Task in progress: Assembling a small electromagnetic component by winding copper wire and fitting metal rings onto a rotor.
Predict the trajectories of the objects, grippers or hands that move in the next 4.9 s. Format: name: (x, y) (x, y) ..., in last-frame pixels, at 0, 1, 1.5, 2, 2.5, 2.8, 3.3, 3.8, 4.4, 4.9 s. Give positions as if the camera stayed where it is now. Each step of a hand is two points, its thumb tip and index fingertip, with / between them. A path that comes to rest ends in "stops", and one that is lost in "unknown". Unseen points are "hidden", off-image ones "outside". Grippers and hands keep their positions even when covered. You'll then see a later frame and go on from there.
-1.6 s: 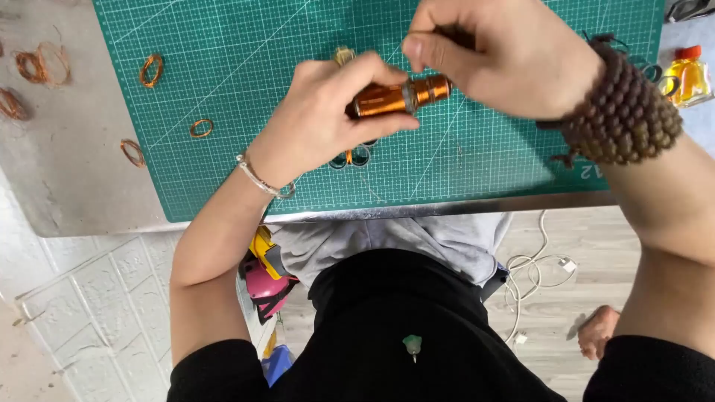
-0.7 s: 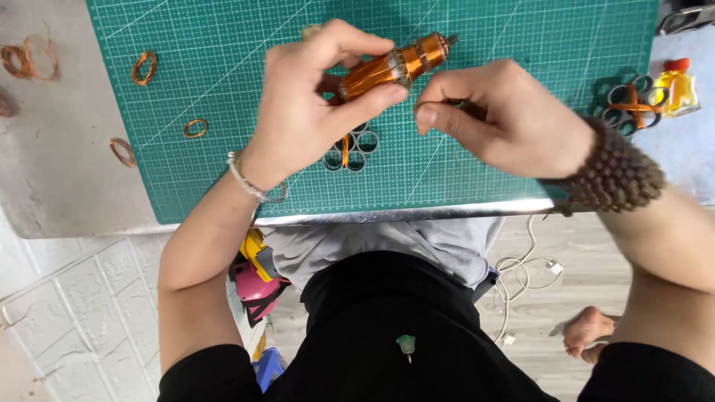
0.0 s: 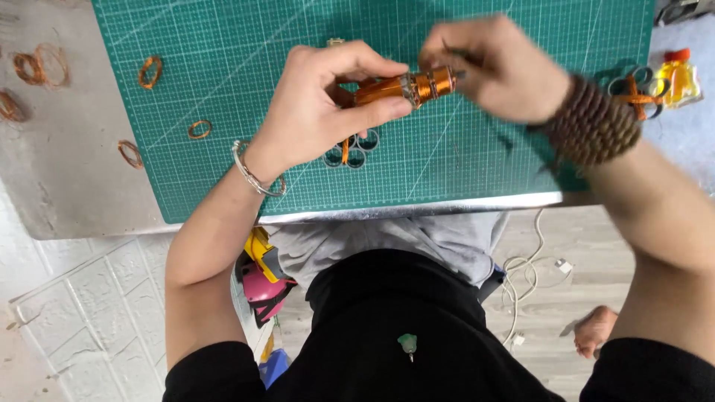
copper-wound rotor: (400, 89) (386, 58) (387, 60) (399, 71) (391, 81) (383, 66) (388, 78) (382, 85) (361, 56) (367, 47)
left hand: (409, 108)/(406, 78) (391, 70)/(387, 38) (394, 73)/(392, 37) (388, 74)/(403, 42) (393, 71)/(412, 60) (408, 83)/(413, 39) (390, 56)/(410, 49) (398, 64)/(418, 67) (376, 45)/(389, 52) (383, 47)/(395, 49)
right hand: (451, 57)/(434, 82) (415, 110)/(421, 121) (413, 91)/(426, 110) (420, 82)/(421, 88) (414, 90)/(412, 94) (410, 79)/(416, 96) (408, 74)/(407, 91) (402, 72)/(430, 97) outside unknown

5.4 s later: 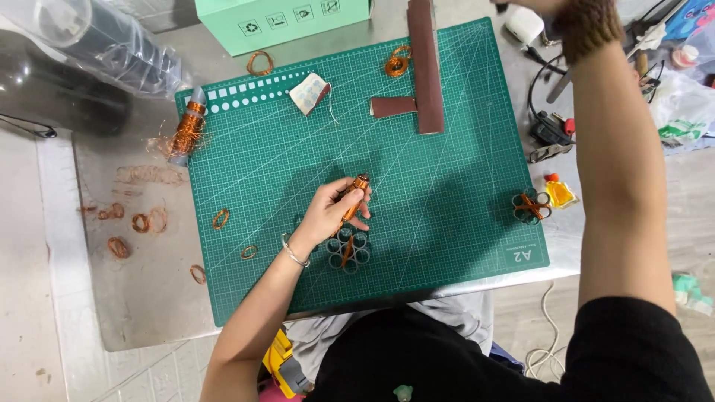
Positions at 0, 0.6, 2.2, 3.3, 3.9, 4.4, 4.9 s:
copper-wound rotor: (354, 198) (356, 197) (360, 198) (362, 200) (353, 192) (334, 182) (292, 169)
smartphone: hidden (488, 70) (467, 97) hidden hidden hidden hidden
left hand: (363, 193)/(371, 196) (366, 192)/(374, 193) (370, 196)/(377, 196) (371, 201)/(378, 199) (363, 189)/(372, 190) (334, 171)/(348, 166) (283, 161)/(291, 148)

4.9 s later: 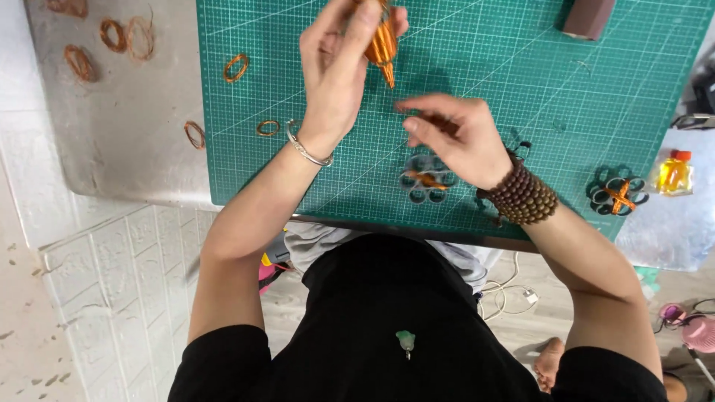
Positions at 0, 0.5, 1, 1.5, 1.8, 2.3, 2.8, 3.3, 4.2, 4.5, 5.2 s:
copper-wound rotor: (380, 36) (357, 18) (367, 28) (413, 60) (432, 73) (452, 76) (469, 70) (440, 37) (442, 68) (443, 75) (474, 70)
left hand: (372, 15)/outside outside (361, 9)/outside (417, 52)/(414, 45) (435, 65)/(431, 59) (404, 48)/(444, 45) (445, 95)/(455, 47) (434, 66)/outside (446, 75)/(453, 35) (400, 25)/(403, 4) unknown
right hand: (410, 122)/(400, 103) (445, 104)/(438, 103) (468, 111)/(463, 92) (417, 106)/(451, 34) (421, 108)/(455, 46) (434, 113)/(473, 45) (455, 117)/(478, 53) (443, 107)/(467, 40) (433, 106)/(450, 53) (442, 102)/(452, 61) (471, 92)/(472, 52)

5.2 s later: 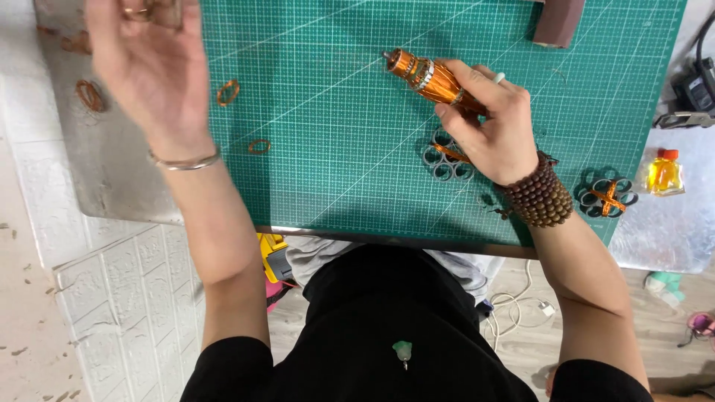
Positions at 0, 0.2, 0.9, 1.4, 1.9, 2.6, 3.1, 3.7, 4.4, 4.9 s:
copper-wound rotor: (433, 80) (455, 77) (462, 67) (462, 67) (462, 67) (462, 67) (462, 67) (442, 97) stops
thin strand of copper wire: hidden hidden hidden hidden hidden (404, 72) (397, 101) (378, 109) (351, 95) (281, 83)
right hand: (440, 101)/(437, 64) (464, 91)/(458, 57) (385, 125)/(387, 55) (478, 80)/(494, 26) (511, 72)/(507, 72) (547, 61)/(548, 65) (457, 92)/(464, 44) (442, 110)/(453, 85) (451, 108)/(460, 86) (450, 109)/(459, 86)

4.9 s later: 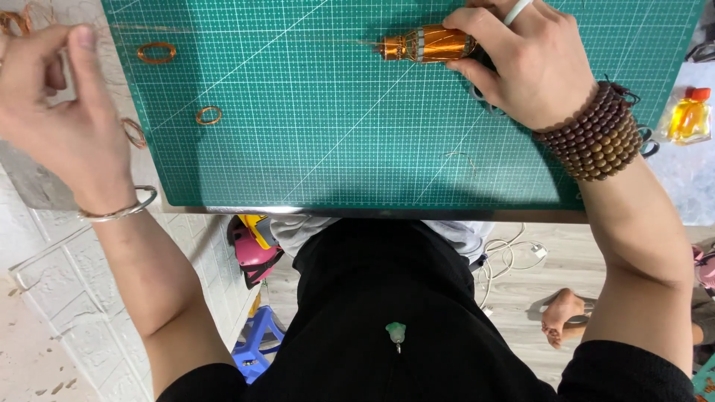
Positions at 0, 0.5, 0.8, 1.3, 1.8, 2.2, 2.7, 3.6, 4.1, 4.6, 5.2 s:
copper-wound rotor: (438, 45) (443, 38) (443, 38) (443, 38) (443, 38) (443, 38) (443, 36) (409, 25) (394, 25) (398, 28) (421, 35)
bundle of metal rings with a single copper band: (487, 94) (516, 69) (543, 86) (556, 88) (566, 109) (636, 109) (677, 206) (688, 129) (590, 57) stops
left hand: (78, 26)/(91, 43) outside/(25, 86) (113, 32)/(87, 17) outside/(28, 26) (399, 159)/(438, 136) (498, 136)/(493, 127) (479, 77)/(476, 78) outside/(359, 3) outside/(326, 2) outside/(273, 1) (134, 6)/outside
right hand: (443, 54)/(454, 22) (469, 84)/(522, 6) (510, 97)/(566, 11) (517, 120)/(549, 26) (527, 148)/(582, 42) (568, 137)/(634, 35) (665, 214)/(631, 130) (642, 107)/(666, 76) (507, 47)/outside (409, 48)/(398, 6) (421, 54)/(414, 9)

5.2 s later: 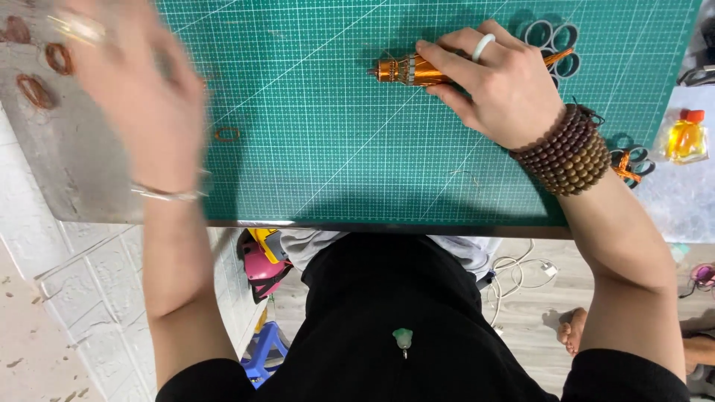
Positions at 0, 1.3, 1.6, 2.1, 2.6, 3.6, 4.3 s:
bundle of metal rings with a single copper band: (552, 53) (524, 60) (571, 54) (623, 47) (575, 51) (524, 62) (584, 65)
thin strand of copper wire: hidden (335, 54) (327, 55) (303, 56) (287, 58) hidden (375, 42)
left hand: (173, 44)/(163, 3) (300, 42)/(282, 62) (287, 39)/(272, 59) (262, 49)/(249, 68) (247, 52)/(235, 73) (206, 49)/(233, 18) (351, 28)/(352, 40)
right hand: (428, 82)/(421, 44) (507, 72)/(509, 20) (577, 58)/(564, 23) (645, 57)/(646, 33) (483, 64)/outside (484, 69)/(498, 10) (568, 97)/(603, 49)

